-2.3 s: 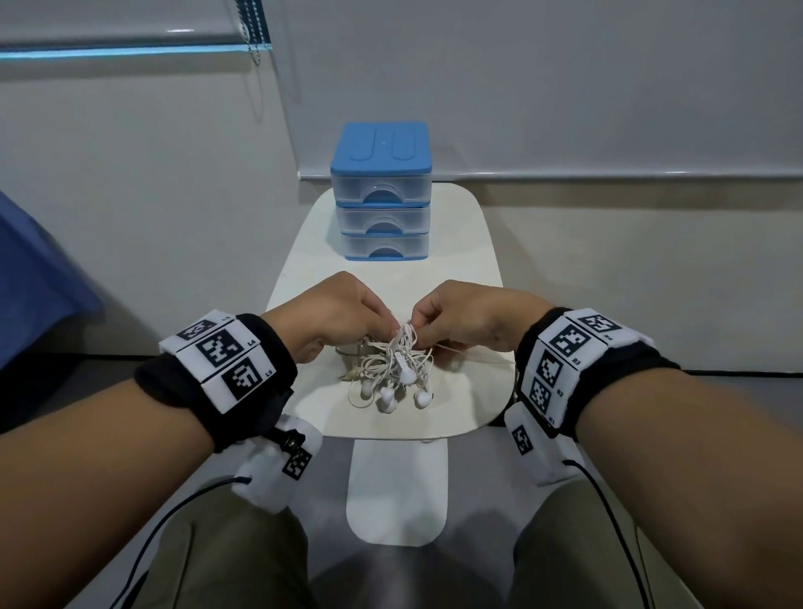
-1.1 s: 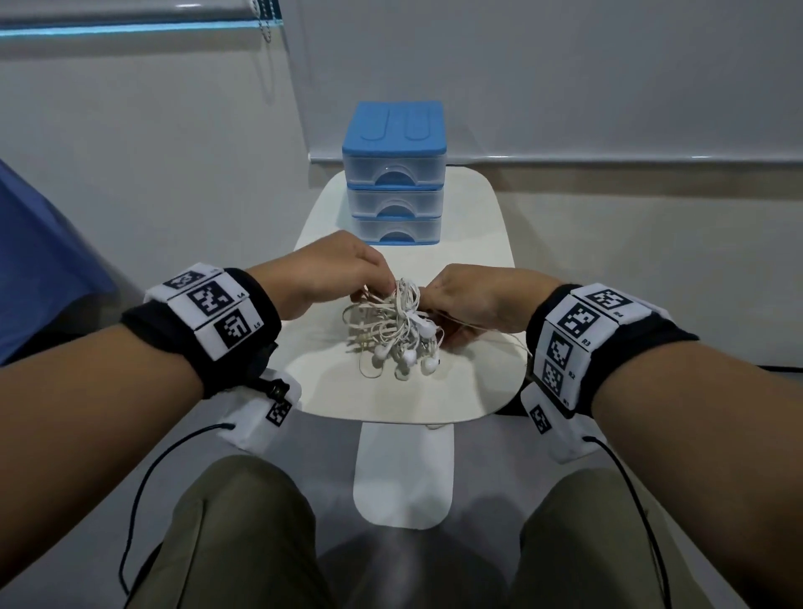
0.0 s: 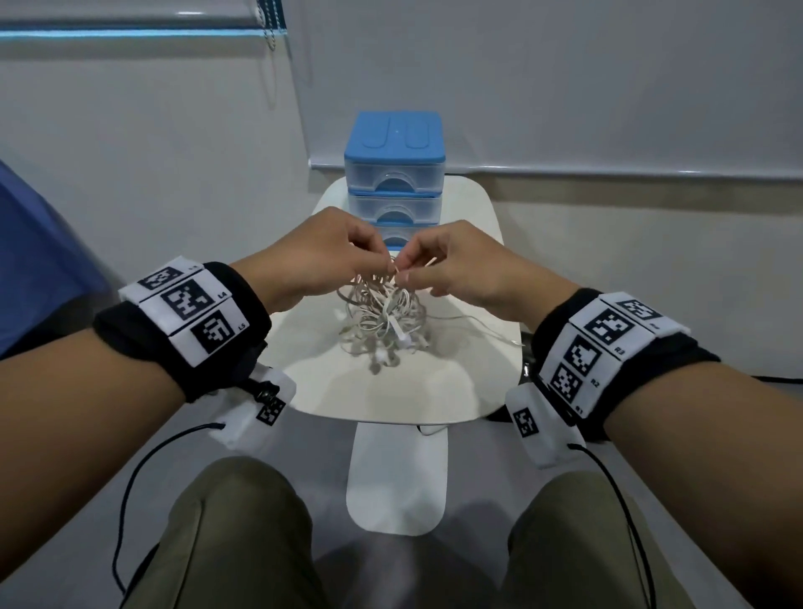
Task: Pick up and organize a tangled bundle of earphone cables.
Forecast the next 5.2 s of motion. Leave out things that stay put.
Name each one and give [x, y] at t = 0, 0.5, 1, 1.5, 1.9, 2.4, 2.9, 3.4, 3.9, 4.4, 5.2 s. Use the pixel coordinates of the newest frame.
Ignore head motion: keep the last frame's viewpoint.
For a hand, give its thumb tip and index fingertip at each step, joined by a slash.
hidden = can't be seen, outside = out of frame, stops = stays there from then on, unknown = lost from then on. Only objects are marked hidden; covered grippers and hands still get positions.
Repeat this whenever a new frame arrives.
tangled white earphone bundle: [384, 316] [382, 326] [394, 327] [402, 345] [403, 348] [401, 341] [401, 339] [405, 355] [401, 349] [408, 330] [378, 319]
left hand: [390, 268]/[388, 272] [395, 277]/[389, 293] [413, 286]/[411, 293] [411, 297]/[401, 300] [422, 303]/[415, 310] [411, 296]/[408, 304] [398, 312]/[398, 300] [409, 322]/[406, 329] [407, 311]/[399, 313] [426, 284]/[413, 291] [401, 283]/[387, 282]
right hand: [401, 287]/[400, 278] [408, 241]/[409, 251] [407, 184]/[396, 202] [384, 235]/[383, 247] [447, 207]/[427, 234] [461, 205]/[462, 217] [428, 299]/[436, 305] [423, 322]/[428, 331] [402, 291]/[419, 307] [421, 285]/[420, 279] [413, 135]/[419, 143]

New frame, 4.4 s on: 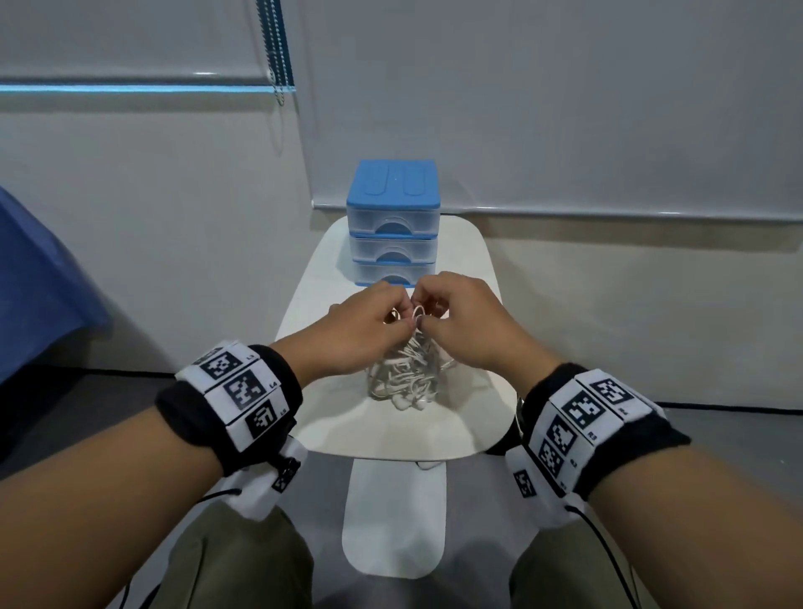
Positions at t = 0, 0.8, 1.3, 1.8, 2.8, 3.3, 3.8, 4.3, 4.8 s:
tangled white earphone bundle: [406, 367] [378, 357] [371, 363] [376, 362] [381, 367] [385, 373] [383, 373] [385, 373] [391, 387]
left hand: [423, 324]/[411, 329] [400, 321]/[386, 320] [386, 334]/[386, 333] [379, 337]/[386, 325] [375, 339]/[382, 328] [381, 342]/[375, 350] [376, 346]/[381, 344] [379, 327]/[381, 334] [380, 359]/[375, 357]
right hand: [419, 323]/[418, 318] [411, 197]/[417, 202] [462, 182]/[482, 190] [391, 335]/[391, 323] [409, 335]/[405, 346] [412, 339]/[412, 348] [403, 339]/[402, 346] [401, 341]/[405, 348] [406, 355]/[405, 359]

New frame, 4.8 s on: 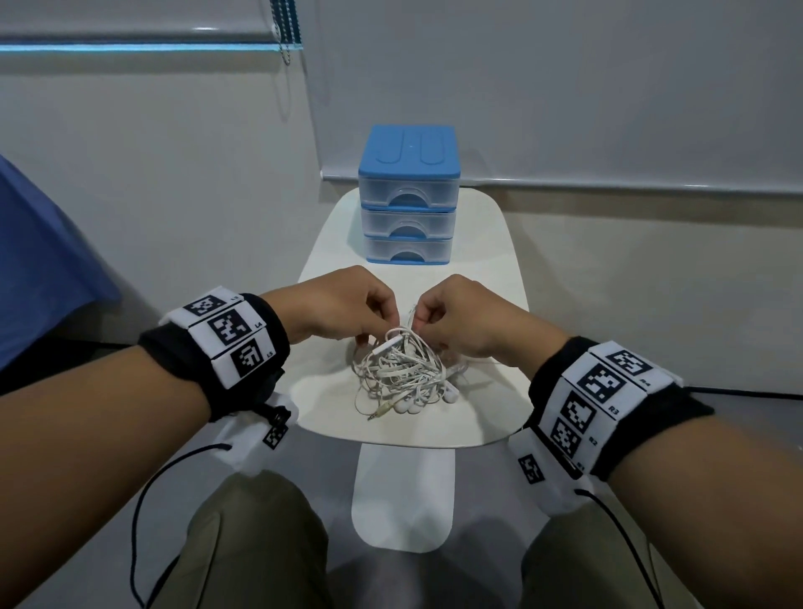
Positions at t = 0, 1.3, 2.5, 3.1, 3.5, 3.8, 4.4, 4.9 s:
tangled white earphone bundle: [404, 370] [415, 356] [433, 363] [423, 355] [422, 347] [428, 354] [425, 364] [427, 360]
left hand: [393, 340]/[387, 338] [408, 320]/[406, 327] [430, 320]/[432, 320] [430, 310]/[428, 307] [423, 308]/[420, 304] [431, 311]/[427, 313] stops
right hand: [421, 337]/[419, 341] [432, 325]/[428, 297] [447, 331]/[441, 297] [444, 315]/[440, 281] [445, 310]/[443, 273] [450, 318]/[445, 286] [453, 326]/[452, 290] [452, 325]/[448, 291]

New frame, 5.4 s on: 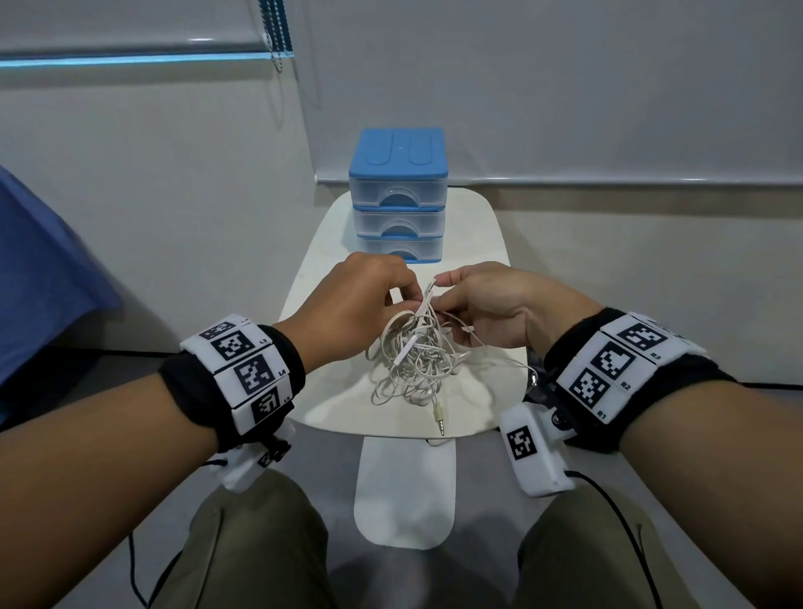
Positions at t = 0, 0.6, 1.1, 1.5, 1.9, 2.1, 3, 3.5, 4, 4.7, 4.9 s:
tangled white earphone bundle: [415, 353] [411, 345] [396, 326] [408, 322] [382, 313] [376, 318] [392, 323] [378, 328] [395, 338] stops
left hand: [419, 309]/[414, 310] [413, 290]/[400, 294] [395, 259]/[388, 270] [405, 283]/[418, 265] [393, 266]/[386, 265] [393, 269]/[377, 272] [410, 284]/[396, 282] [394, 300]/[380, 289] [410, 313]/[394, 287] [405, 289]/[408, 285] [408, 301]/[408, 302]
right hand: [435, 310]/[435, 287] [423, 305]/[436, 279] [397, 286]/[404, 272] [393, 234]/[395, 248] [408, 218]/[388, 210] [443, 149]/[427, 140] [329, 153]/[347, 155] [482, 232]/[477, 244] [426, 298]/[432, 310] [420, 306]/[420, 311] [420, 307]/[420, 309]

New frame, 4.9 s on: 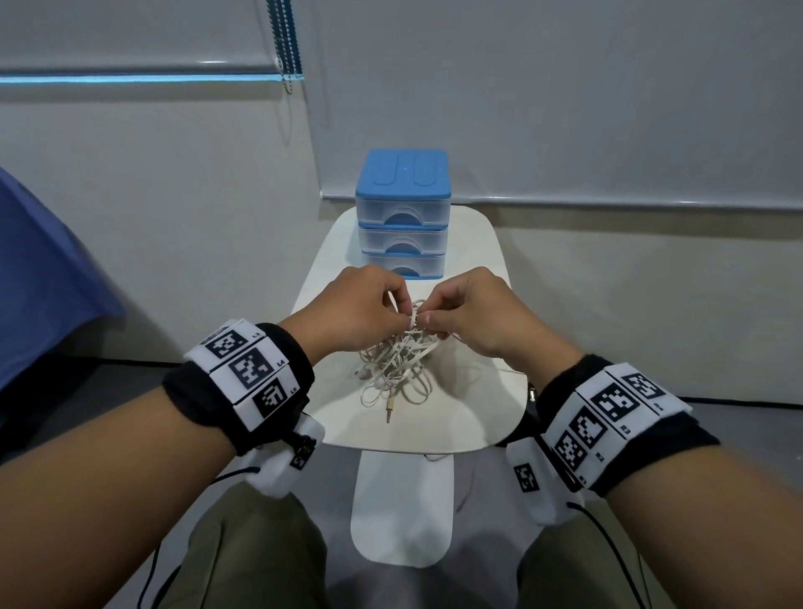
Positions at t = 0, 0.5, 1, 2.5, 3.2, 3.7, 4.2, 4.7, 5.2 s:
tangled white earphone bundle: [397, 357] [391, 343] [382, 354] [379, 353] [381, 354] [381, 367] [380, 363] [380, 361] [372, 366]
left hand: [410, 317]/[411, 318] [404, 278]/[403, 284] [405, 319]/[399, 322] [393, 307]/[394, 315] [378, 308]/[392, 292] [381, 340]/[395, 333] [387, 333]/[396, 323] [405, 359]/[408, 329] [395, 327]/[402, 319]
right hand: [422, 322]/[422, 325] [406, 302]/[422, 320] [406, 277]/[420, 282] [505, 211]/[513, 234] [428, 316]/[423, 320] [405, 333]/[407, 321] [424, 324]/[407, 305] [417, 327]/[399, 309] [398, 351]/[409, 357]

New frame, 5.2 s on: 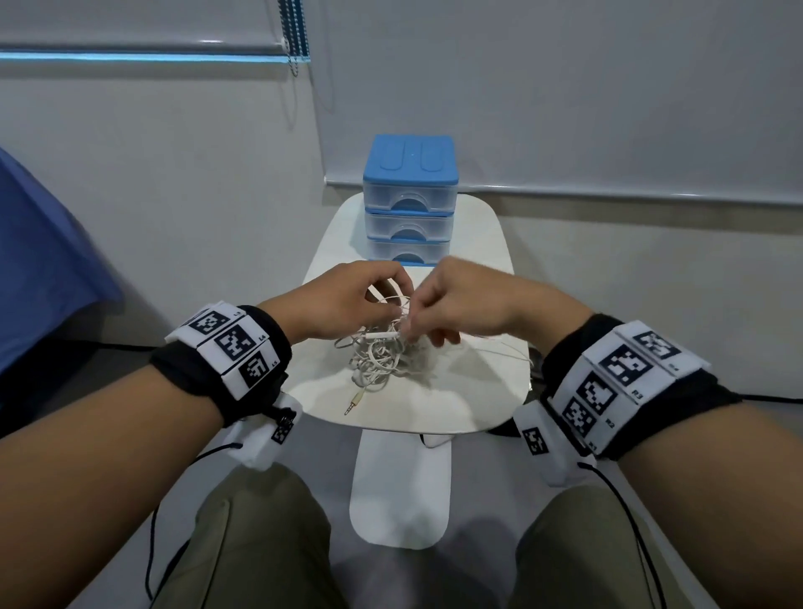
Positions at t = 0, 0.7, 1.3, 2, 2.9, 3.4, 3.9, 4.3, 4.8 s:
tangled white earphone bundle: [380, 348] [413, 339] [399, 340] [399, 331] [386, 329] [387, 326] [383, 325] [395, 332] [399, 332]
left hand: [403, 311]/[410, 302] [419, 307]/[429, 268] [414, 294]/[419, 303] [411, 280]/[413, 286] [399, 292]/[406, 290] [380, 283]/[399, 285] [354, 280]/[390, 280] [403, 327]/[416, 307] [416, 293]/[413, 302]
right hand: [407, 333]/[417, 339] [413, 278]/[427, 283] [475, 219]/[473, 235] [434, 184]/[446, 192] [492, 122]/[479, 127] [476, 277]/[471, 264] [438, 360]/[440, 357] [443, 354]/[435, 350] [440, 289]/[440, 295]

